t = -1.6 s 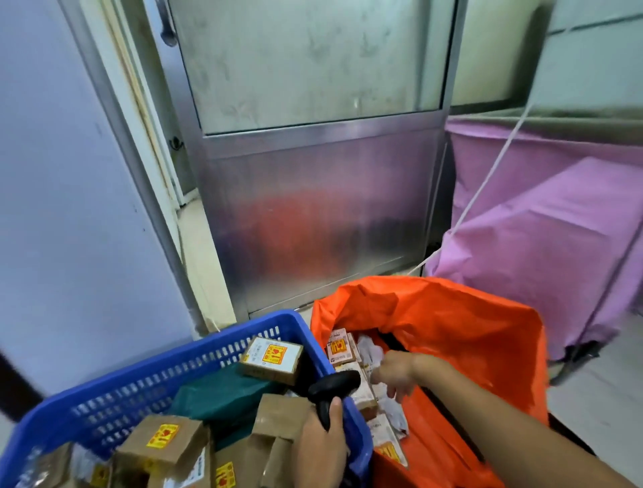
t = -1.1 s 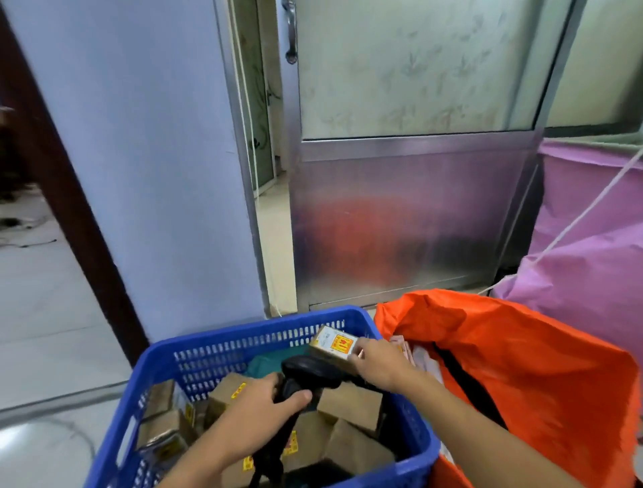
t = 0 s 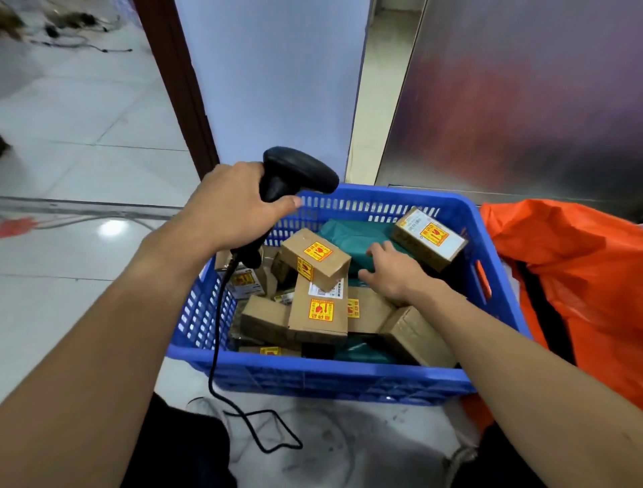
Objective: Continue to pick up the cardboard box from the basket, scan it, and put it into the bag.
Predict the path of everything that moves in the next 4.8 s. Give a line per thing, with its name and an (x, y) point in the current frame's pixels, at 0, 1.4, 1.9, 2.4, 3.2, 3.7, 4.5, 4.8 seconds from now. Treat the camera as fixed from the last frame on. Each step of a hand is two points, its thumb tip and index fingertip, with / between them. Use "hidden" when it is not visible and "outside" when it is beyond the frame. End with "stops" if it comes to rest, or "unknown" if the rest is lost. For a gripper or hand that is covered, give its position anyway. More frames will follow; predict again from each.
black handheld barcode scanner: (281, 191) (283, 187) (338, 177) (370, 213) (380, 234) (380, 234) (375, 211) (387, 216)
cardboard box with shipping label and yellow fragile stickers: (314, 258) (380, 242) (492, 258) (519, 239) (503, 221) (501, 216) (443, 291) (450, 307)
left hand: (300, 195)/(277, 192) (299, 189)/(287, 196) (359, 173)/(352, 180) (404, 213)/(405, 221) (436, 215)/(423, 224) (430, 209)/(415, 222) (438, 229)/(396, 224) (446, 236)/(409, 231)
right hand: (357, 269)/(368, 253) (395, 228)/(414, 231) (558, 255)/(516, 270) (600, 232)/(520, 233) (616, 218)/(504, 231) (552, 242)/(515, 226) (446, 309)/(452, 267) (437, 327)/(451, 284)

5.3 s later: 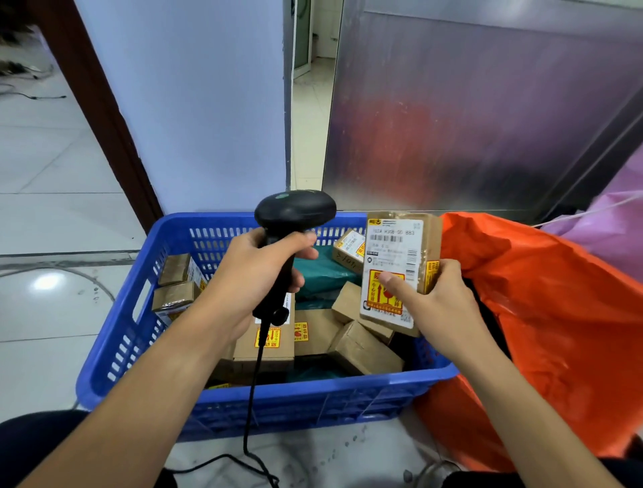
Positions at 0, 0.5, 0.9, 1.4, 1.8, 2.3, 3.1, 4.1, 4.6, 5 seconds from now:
black handheld barcode scanner: (286, 241) (288, 261) (290, 266) (290, 269) (296, 277) (321, 291) (346, 300) (305, 264) (248, 244) (210, 254)
cardboard box with shipping label and yellow fragile stickers: (400, 272) (416, 262) (417, 262) (421, 261) (467, 242) (507, 297) (455, 359) (471, 374) hidden hidden
left hand: (312, 235)/(308, 237) (321, 252)/(318, 258) (327, 260)/(319, 267) (326, 263)/(319, 268) (331, 270)/(326, 265) (338, 280)/(341, 273) (366, 292)/(364, 281) (325, 254)/(324, 248) (264, 232)/(267, 232) (229, 244)/(233, 244)
right hand: (382, 275)/(419, 267) (396, 265)/(439, 258) (397, 265)/(437, 257) (399, 262)/(437, 257) (470, 239)/(476, 221) (520, 273)/(518, 296) (473, 374)/(470, 383) (460, 272)/(457, 280) (372, 262)/(370, 269) (329, 268)/(330, 274)

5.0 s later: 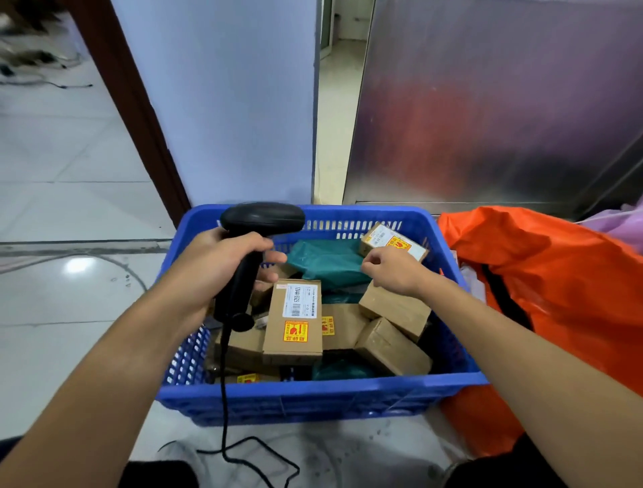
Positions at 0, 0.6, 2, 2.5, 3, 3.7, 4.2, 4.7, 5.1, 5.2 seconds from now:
black handheld barcode scanner: (249, 252) (206, 265) (186, 248) (217, 211) (267, 266) (288, 311) (302, 329) (327, 327) (333, 348) (333, 349)
flat cardboard box labelled 12V4A-5525: (294, 320) (294, 320) (285, 317) (316, 298) (442, 293) (445, 287) (464, 326) (514, 307) (525, 294) (524, 295)
left hand: (268, 242)/(271, 241) (220, 255)/(225, 250) (201, 239)/(204, 228) (233, 207)/(233, 203) (297, 262)/(295, 263) (316, 296)/(314, 290) (330, 315)/(330, 308) (365, 320)/(357, 309) (375, 337)/(366, 356) (376, 339)/(368, 357)
right hand: (362, 264)/(362, 270) (297, 347)/(304, 351) (292, 339)/(304, 343) (353, 275)/(354, 282) (543, 227)/(507, 242) (558, 222)/(504, 244) (536, 265)/(504, 271) (576, 251)/(564, 262) (588, 237)/(584, 249) (586, 238)/(583, 250)

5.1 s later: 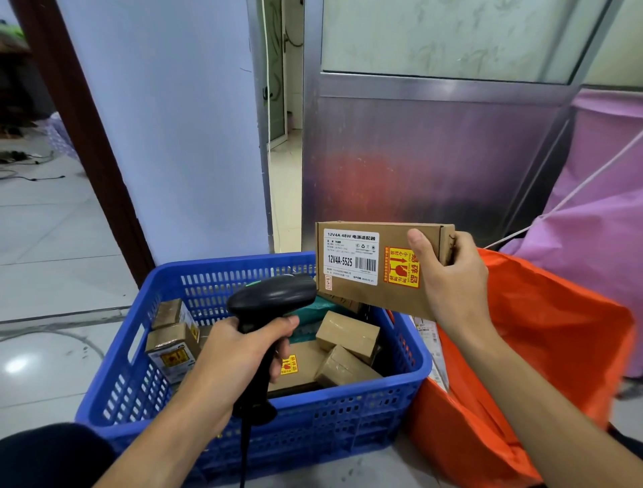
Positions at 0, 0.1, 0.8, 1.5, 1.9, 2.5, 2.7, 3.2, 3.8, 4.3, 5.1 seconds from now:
black handheld barcode scanner: (264, 332) (264, 332) (265, 333) (264, 333) (269, 339) (351, 347) (383, 345) (434, 317) (433, 304) (430, 304) (411, 285)
flat cardboard box labelled 12V4A-5525: (384, 268) (383, 269) (382, 270) (384, 274) (427, 317) (544, 323) (574, 308) (516, 341) (455, 327) (444, 320) (436, 323)
left hand: (296, 319)/(291, 336) (296, 321)/(292, 336) (298, 321)/(294, 332) (295, 322)/(290, 336) (299, 328)/(294, 344) (372, 329)/(368, 346) (396, 335)/(393, 344) (441, 307)/(446, 320) (438, 298)/(431, 306) (439, 300)/(432, 305) (421, 271)/(412, 282)
right hand: (416, 229)/(427, 241) (415, 230)/(426, 242) (414, 232)/(425, 245) (415, 237)/(426, 249) (443, 264)/(460, 288) (569, 274)/(582, 307) (619, 266)/(636, 317) (534, 335)/(538, 362) (470, 339)/(462, 353) (452, 339)/(448, 346) (487, 314)/(500, 327)

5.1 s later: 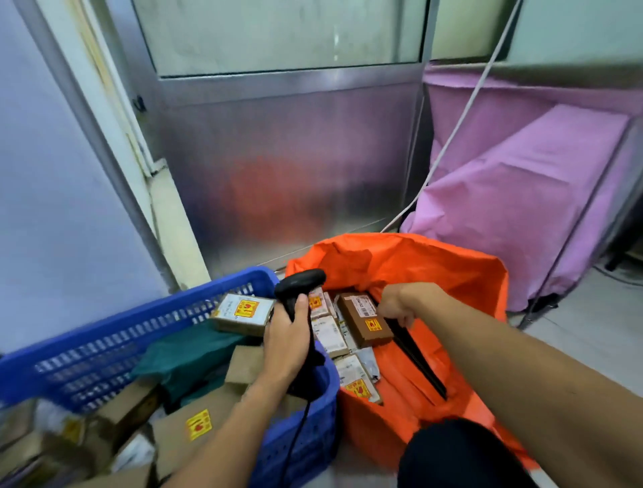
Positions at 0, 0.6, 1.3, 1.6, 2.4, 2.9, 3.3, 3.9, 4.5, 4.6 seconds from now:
black handheld barcode scanner: (297, 307) (83, 379) (31, 387) (18, 383) (38, 352) (67, 359) (90, 431) (67, 444) (51, 444) (42, 448)
cardboard box with handwritten numbers and white label: (246, 366) (246, 366) (246, 366) (259, 367) (257, 358) (218, 300) (205, 321) (161, 342) (142, 356) (139, 358)
left hand: (302, 291)/(301, 302) (96, 359)/(105, 371) (50, 369)/(50, 375) (34, 366)/(40, 370) (47, 343)/(50, 340) (98, 348)/(109, 346) (127, 395)/(128, 399) (76, 384)/(123, 367) (60, 386)/(110, 365) (59, 386)/(105, 367)
right hand: (383, 309)/(396, 320) (281, 330)/(293, 329) (248, 365)/(259, 341) (266, 381)/(271, 339) (265, 376)/(261, 324) (241, 295)/(250, 300) (253, 304)/(240, 355) (214, 322)/(184, 377) (186, 357)/(160, 404) (181, 363)/(153, 412)

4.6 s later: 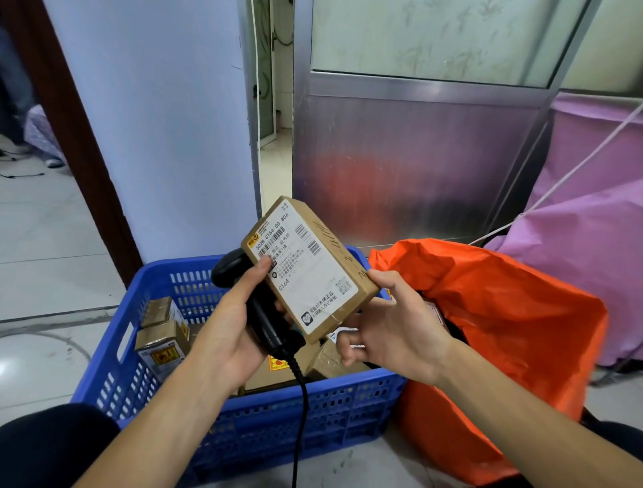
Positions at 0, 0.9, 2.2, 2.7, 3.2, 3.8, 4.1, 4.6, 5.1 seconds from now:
black handheld barcode scanner: (256, 304) (266, 306) (280, 312) (283, 315) (284, 316) (282, 319) (297, 331) (360, 332) (402, 318)
cardboard box with handwritten numbers and white label: (309, 269) (328, 311) (383, 272) (380, 273) (379, 275) (394, 265) (444, 250) (474, 279) (473, 313)
left hand: (277, 265)/(294, 266) (304, 282)/(302, 288) (314, 301)/(304, 313) (316, 304)/(303, 318) (315, 303)/(305, 318) (314, 309)/(303, 323) (327, 324)/(316, 335) (384, 327)/(379, 335) (412, 317)/(410, 323)
right hand: (358, 274)/(319, 307) (326, 327)/(322, 298) (367, 285)/(399, 274) (366, 287)/(398, 278) (363, 288)/(396, 280) (381, 276)/(407, 268) (432, 257)/(455, 252) (464, 278)/(480, 281) (480, 315)/(511, 303)

